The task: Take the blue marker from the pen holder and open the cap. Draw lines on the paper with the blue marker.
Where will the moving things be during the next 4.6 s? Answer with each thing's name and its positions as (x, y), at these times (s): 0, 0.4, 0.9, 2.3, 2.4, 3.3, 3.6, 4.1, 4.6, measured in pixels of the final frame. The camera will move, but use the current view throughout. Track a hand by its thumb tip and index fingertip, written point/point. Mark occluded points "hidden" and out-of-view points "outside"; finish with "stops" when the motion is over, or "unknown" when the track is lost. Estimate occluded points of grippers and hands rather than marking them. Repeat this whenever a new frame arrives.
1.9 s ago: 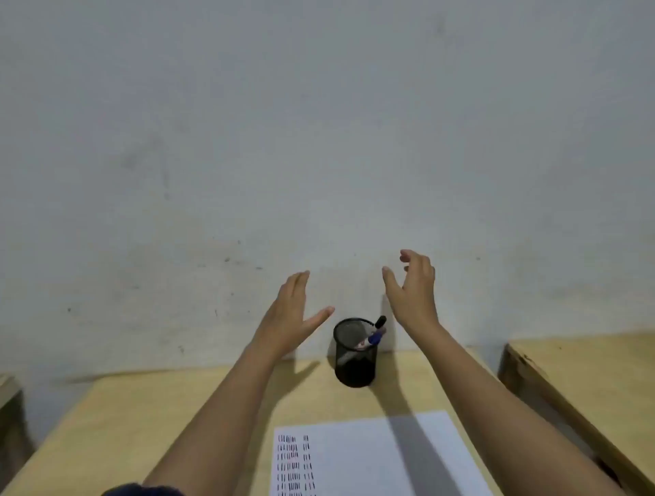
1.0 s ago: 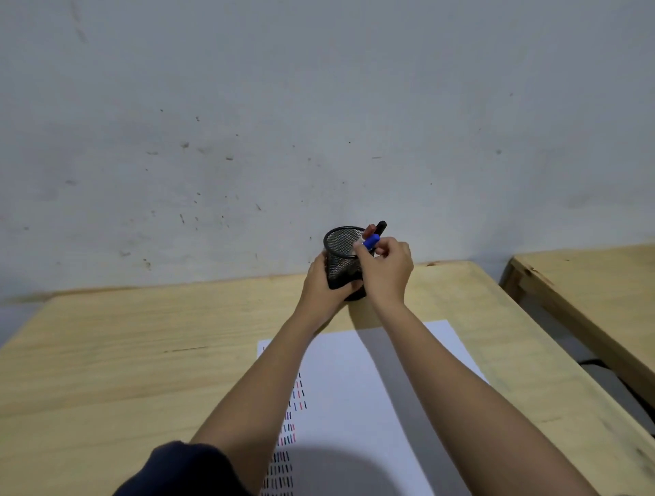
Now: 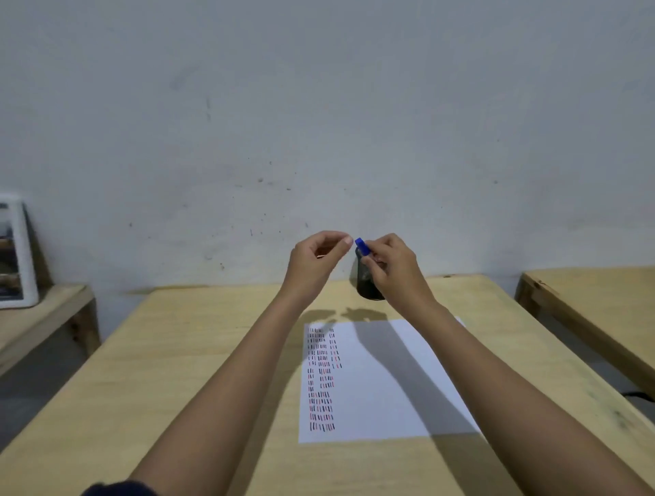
blue marker: (369, 259) (359, 283) (381, 305) (382, 321) (378, 324) (361, 325) (365, 328) (386, 320) (387, 300)
blue marker cap: (362, 246) (351, 278) (341, 299) (288, 346) (287, 343) (287, 343) (287, 343) (290, 336) (334, 304)
left hand: (347, 237)/(350, 238) (350, 273)/(352, 273) (333, 296)/(340, 299) (308, 346)/(294, 331) (327, 377)/(315, 358) (336, 388)/(315, 347) (335, 394)/(314, 352) (296, 335)/(295, 330) (335, 304)/(336, 298)
right hand: (366, 254)/(358, 243) (354, 284)/(355, 290) (388, 304)/(392, 300) (349, 324)/(360, 319) (348, 331)/(354, 331) (340, 341)/(350, 341) (341, 341)/(351, 344) (353, 313)/(355, 322) (361, 289)/(360, 294)

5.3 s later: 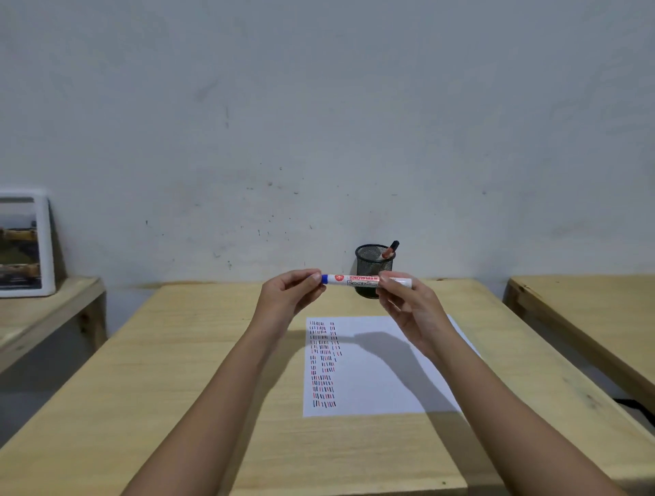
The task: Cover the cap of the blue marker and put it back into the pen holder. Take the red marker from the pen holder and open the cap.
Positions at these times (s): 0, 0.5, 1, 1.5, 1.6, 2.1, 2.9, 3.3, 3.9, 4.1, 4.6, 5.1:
blue marker: (366, 280) (376, 294) (414, 203) (387, 243) (386, 245) (379, 265) stops
red marker: (379, 265) (379, 265) (379, 265) (379, 265) (379, 265) (379, 265) (374, 263) (383, 242) (393, 238) (392, 241) (384, 244) (374, 259)
blue marker cap: (322, 278) (367, 253) (433, 179) (399, 227) (398, 229) (393, 250) stops
red marker cap: (387, 254) (387, 254) (387, 254) (387, 254) (387, 254) (387, 254) (381, 251) (390, 225) (373, 229) (371, 232) (353, 233) (332, 261)
left hand: (319, 279)/(323, 273) (371, 251)/(371, 244) (373, 268)/(352, 258) (385, 274)/(370, 259) (387, 272)/(371, 258) (386, 275)/(372, 262) (386, 274)/(370, 263) (376, 275)/(367, 269) (372, 229)/(374, 232) (369, 231)/(371, 234) (346, 229)/(352, 232) (323, 260)/(332, 265)
right hand: (379, 280)/(380, 275) (371, 299)/(370, 285) (405, 210)/(415, 197) (386, 240)/(385, 235) (387, 240)/(384, 236) (404, 223)/(404, 220) (376, 253)/(375, 247) (386, 228)/(393, 219) (377, 238)/(372, 227) (374, 238)/(369, 229) (365, 246)/(365, 233) (376, 258)/(380, 254)

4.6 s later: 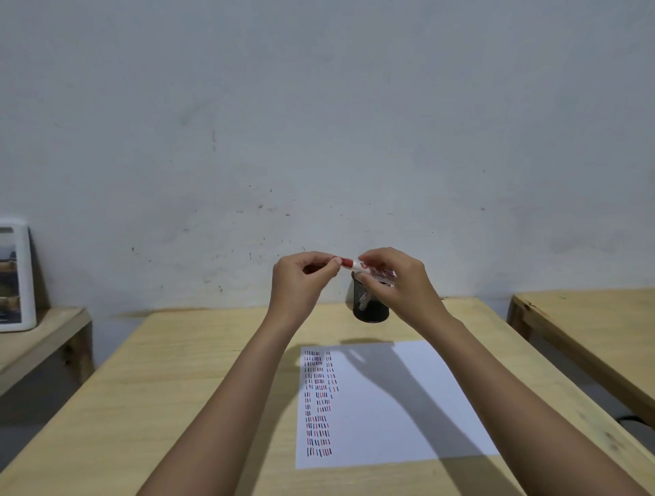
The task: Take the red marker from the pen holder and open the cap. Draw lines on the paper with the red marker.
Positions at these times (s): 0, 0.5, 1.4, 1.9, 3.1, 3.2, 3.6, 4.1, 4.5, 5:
red marker: (379, 273) (369, 288) (358, 304) (362, 321) (364, 355) (364, 354) (363, 354) (363, 354) (399, 355) (411, 331)
red marker cap: (345, 262) (324, 291) (262, 334) hidden (286, 358) (286, 358) (286, 358) (286, 358) (286, 358) (308, 343)
left hand: (337, 259)/(344, 261) (315, 290)/(325, 296) (259, 331)/(258, 340) (277, 358)/(273, 359) (331, 418)/(313, 378) (330, 418)/(312, 378) (330, 418)/(312, 378) (331, 418)/(312, 378) (331, 418)/(312, 377) (301, 351)/(287, 327)
right hand: (359, 275)/(358, 261) (371, 288)/(375, 283) (359, 297)/(356, 295) (362, 314)/(361, 314) (341, 369)/(347, 367) (341, 367)/(347, 366) (339, 368)/(346, 368) (340, 369)/(346, 368) (367, 348)/(373, 352) (386, 321)/(387, 327)

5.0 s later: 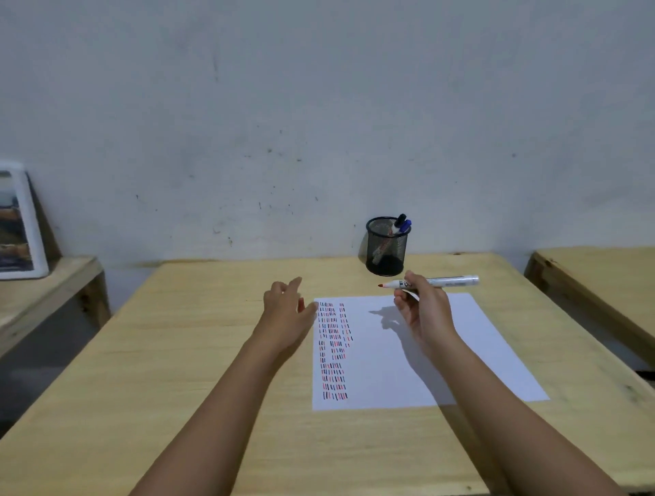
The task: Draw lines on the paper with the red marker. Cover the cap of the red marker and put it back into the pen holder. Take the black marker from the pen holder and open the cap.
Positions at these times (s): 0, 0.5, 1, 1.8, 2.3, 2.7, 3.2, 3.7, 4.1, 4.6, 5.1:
red marker: (431, 282) (423, 273) (426, 262) (400, 263) (450, 182) (413, 209) (405, 223) (403, 228) (402, 232) (400, 238) (400, 238)
black marker: (388, 239) (388, 239) (388, 239) (388, 239) (388, 239) (388, 239) (388, 239) (389, 236) (393, 230) (405, 190) (404, 219)
red marker cap: (322, 293) (346, 277) (376, 271) (377, 226) (479, 157) (427, 189) (413, 207) stops
black marker cap: (400, 220) (400, 220) (400, 220) (400, 220) (400, 220) (400, 220) (400, 220) (401, 221) (403, 213) (398, 184) (380, 214)
left hand: (315, 302)/(300, 278) (343, 277)/(344, 273) (372, 268)/(377, 266) (382, 219)/(380, 212) (383, 238)/(365, 227) (399, 252)/(383, 230) (394, 253)/(378, 233) (394, 251)/(379, 234) (392, 252)/(378, 236) (375, 178)/(379, 184) (373, 211)/(377, 212)
right hand: (405, 272)/(406, 278) (397, 263)/(399, 269) (392, 254)/(386, 261) (398, 275)/(394, 262) (441, 185)/(459, 166) (411, 202)/(410, 200) (410, 214)/(410, 207) (391, 227)/(396, 216) (393, 221)/(397, 213) (394, 194)/(396, 182) (381, 223)/(386, 213)

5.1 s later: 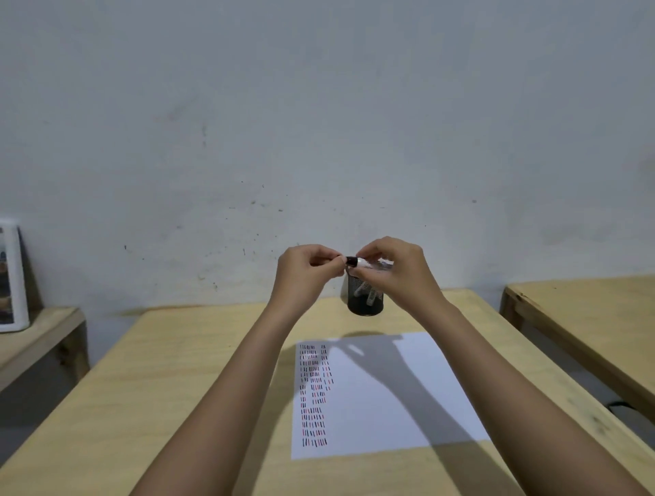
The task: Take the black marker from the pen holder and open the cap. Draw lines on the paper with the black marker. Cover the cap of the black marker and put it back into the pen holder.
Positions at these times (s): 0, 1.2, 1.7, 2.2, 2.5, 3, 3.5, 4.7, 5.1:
black marker: (372, 265) (377, 291) (373, 314) (373, 354) (368, 354) (365, 354) (383, 353) (381, 321) (377, 324)
black marker cap: (350, 262) (273, 329) (280, 345) (280, 351) (280, 351) (280, 351) (281, 353) (332, 323) (327, 323)
left hand: (344, 259)/(347, 260) (268, 326)/(270, 333) (287, 345)/(276, 336) (322, 406)/(309, 364) (323, 407)/(309, 365) (323, 408)/(309, 366) (305, 378)/(289, 343) (333, 320)/(335, 316) (331, 322)/(332, 316)
right hand: (352, 269)/(356, 260) (359, 288)/(359, 286) (342, 321)/(350, 320) (342, 366)/(356, 366) (340, 366)/(351, 365) (338, 366)/(350, 367) (345, 346)/(362, 351) (351, 308)/(357, 315) (348, 307)/(355, 323)

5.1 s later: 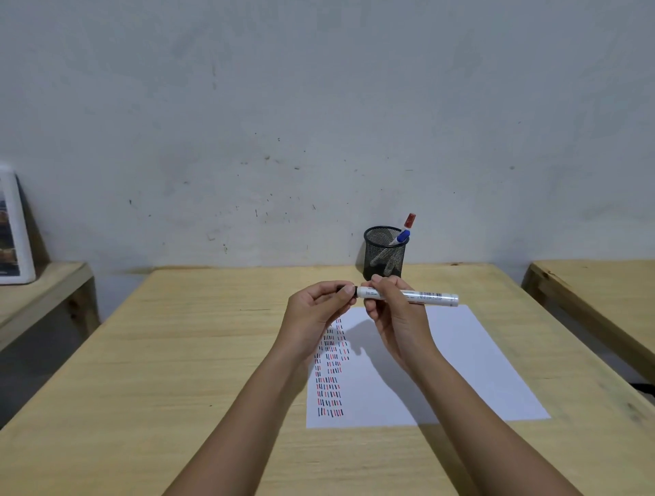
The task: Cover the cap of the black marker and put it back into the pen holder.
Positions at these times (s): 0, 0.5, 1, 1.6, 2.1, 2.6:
black marker: (404, 296) (378, 283) (380, 274) (421, 191) (402, 230) (401, 231)
black marker cap: (349, 291) (330, 277) (369, 231) (445, 165) (407, 209) (406, 215)
left hand: (353, 290)/(355, 284) (330, 277)/(332, 270) (377, 233)/(376, 223) (384, 260)/(373, 249) (394, 259)/(382, 244) (391, 260)/(381, 247)
right hand: (371, 276)/(381, 293) (379, 282)/(374, 276) (371, 276)/(370, 264) (418, 187)/(426, 180) (396, 221)/(395, 219) (401, 218)/(399, 211)

